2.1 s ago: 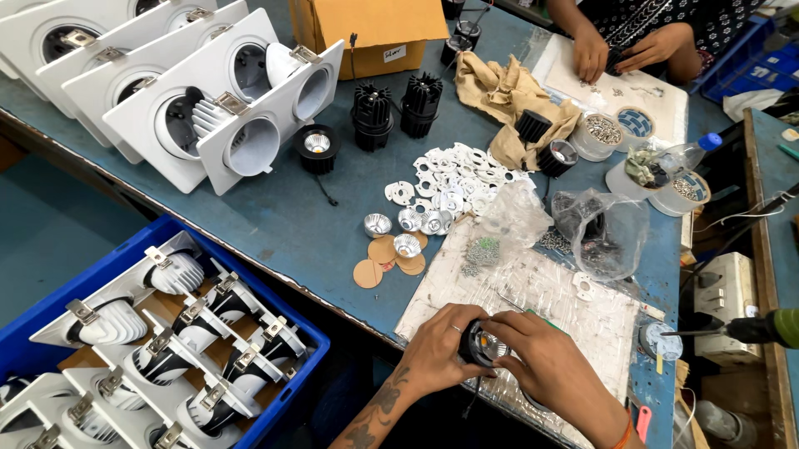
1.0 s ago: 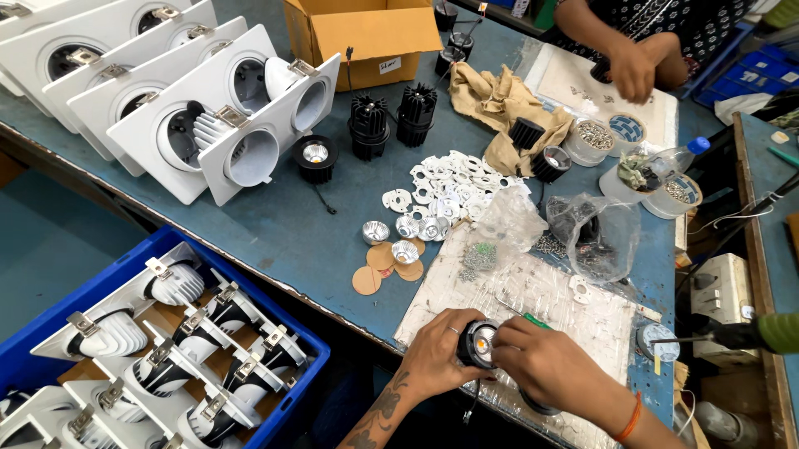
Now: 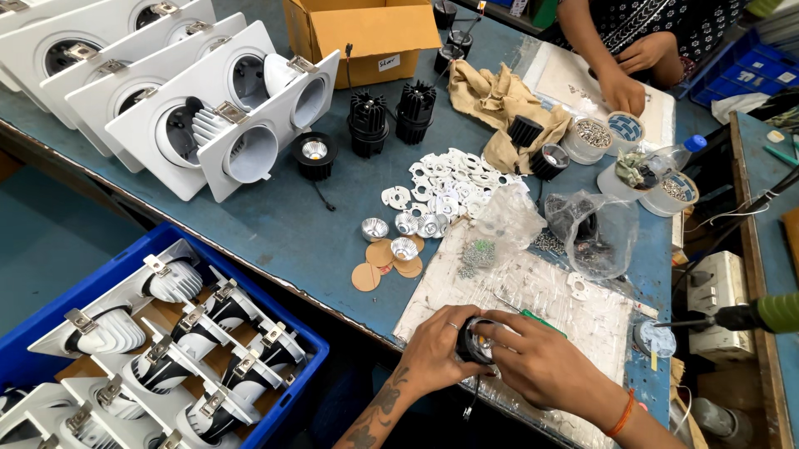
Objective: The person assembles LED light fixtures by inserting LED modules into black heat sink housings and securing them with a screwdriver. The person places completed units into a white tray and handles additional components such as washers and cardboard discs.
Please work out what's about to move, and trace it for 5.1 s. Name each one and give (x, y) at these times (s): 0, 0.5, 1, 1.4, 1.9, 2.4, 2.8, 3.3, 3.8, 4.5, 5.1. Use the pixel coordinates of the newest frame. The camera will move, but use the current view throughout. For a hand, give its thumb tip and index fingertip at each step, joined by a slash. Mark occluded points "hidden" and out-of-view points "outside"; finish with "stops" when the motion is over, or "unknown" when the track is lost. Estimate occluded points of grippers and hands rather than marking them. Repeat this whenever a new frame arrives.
black round LED housing with reflector: (477, 340) (475, 341) (475, 340) (475, 339) (476, 337) (481, 335) (487, 334) (486, 334) (486, 333) (482, 333) (478, 315)
left hand: (488, 374)/(478, 310) (492, 375)/(479, 310) (491, 374)/(477, 310) (490, 372)/(477, 308) (491, 372)/(473, 305) (492, 374)/(478, 307) (480, 367)/(473, 315) (473, 363)/(469, 330) (449, 347)/(442, 313) (373, 287)/(348, 247) (371, 291)/(361, 264)
right hand: (501, 371)/(494, 350) (498, 363)/(478, 331) (498, 362)/(475, 328) (500, 356)/(475, 329) (495, 351)/(471, 324) (496, 358)/(475, 325) (497, 369)/(502, 340) (496, 368)/(495, 343) (540, 378)/(560, 357) (471, 361)/(499, 323) (632, 411)/(652, 398)

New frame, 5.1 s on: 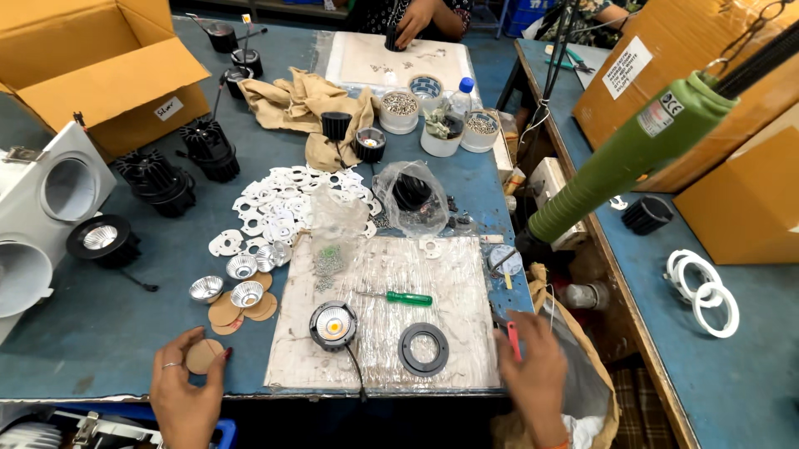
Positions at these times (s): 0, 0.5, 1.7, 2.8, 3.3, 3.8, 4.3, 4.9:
brown cardboard disc: (205, 357) (144, 378) (386, 345) (398, 347) (403, 336) (385, 331) (391, 328) (398, 325)
red utility knife: (513, 340) (509, 350) (444, 368) (448, 341) (451, 341) (569, 388) outside outside
left hand: (224, 351)/(199, 330) (112, 380)/(131, 348) (384, 342)/(397, 329) (393, 340)/(404, 332) (397, 331)/(406, 323) (385, 319)/(391, 312) (379, 295)/(382, 292) (391, 288)/(393, 285)
right hand: (496, 332)/(507, 312) (502, 328)/(508, 326) (440, 334)/(429, 331) (421, 331)/(416, 329) (427, 330)/(425, 327) (475, 332)/(468, 333) outside outside

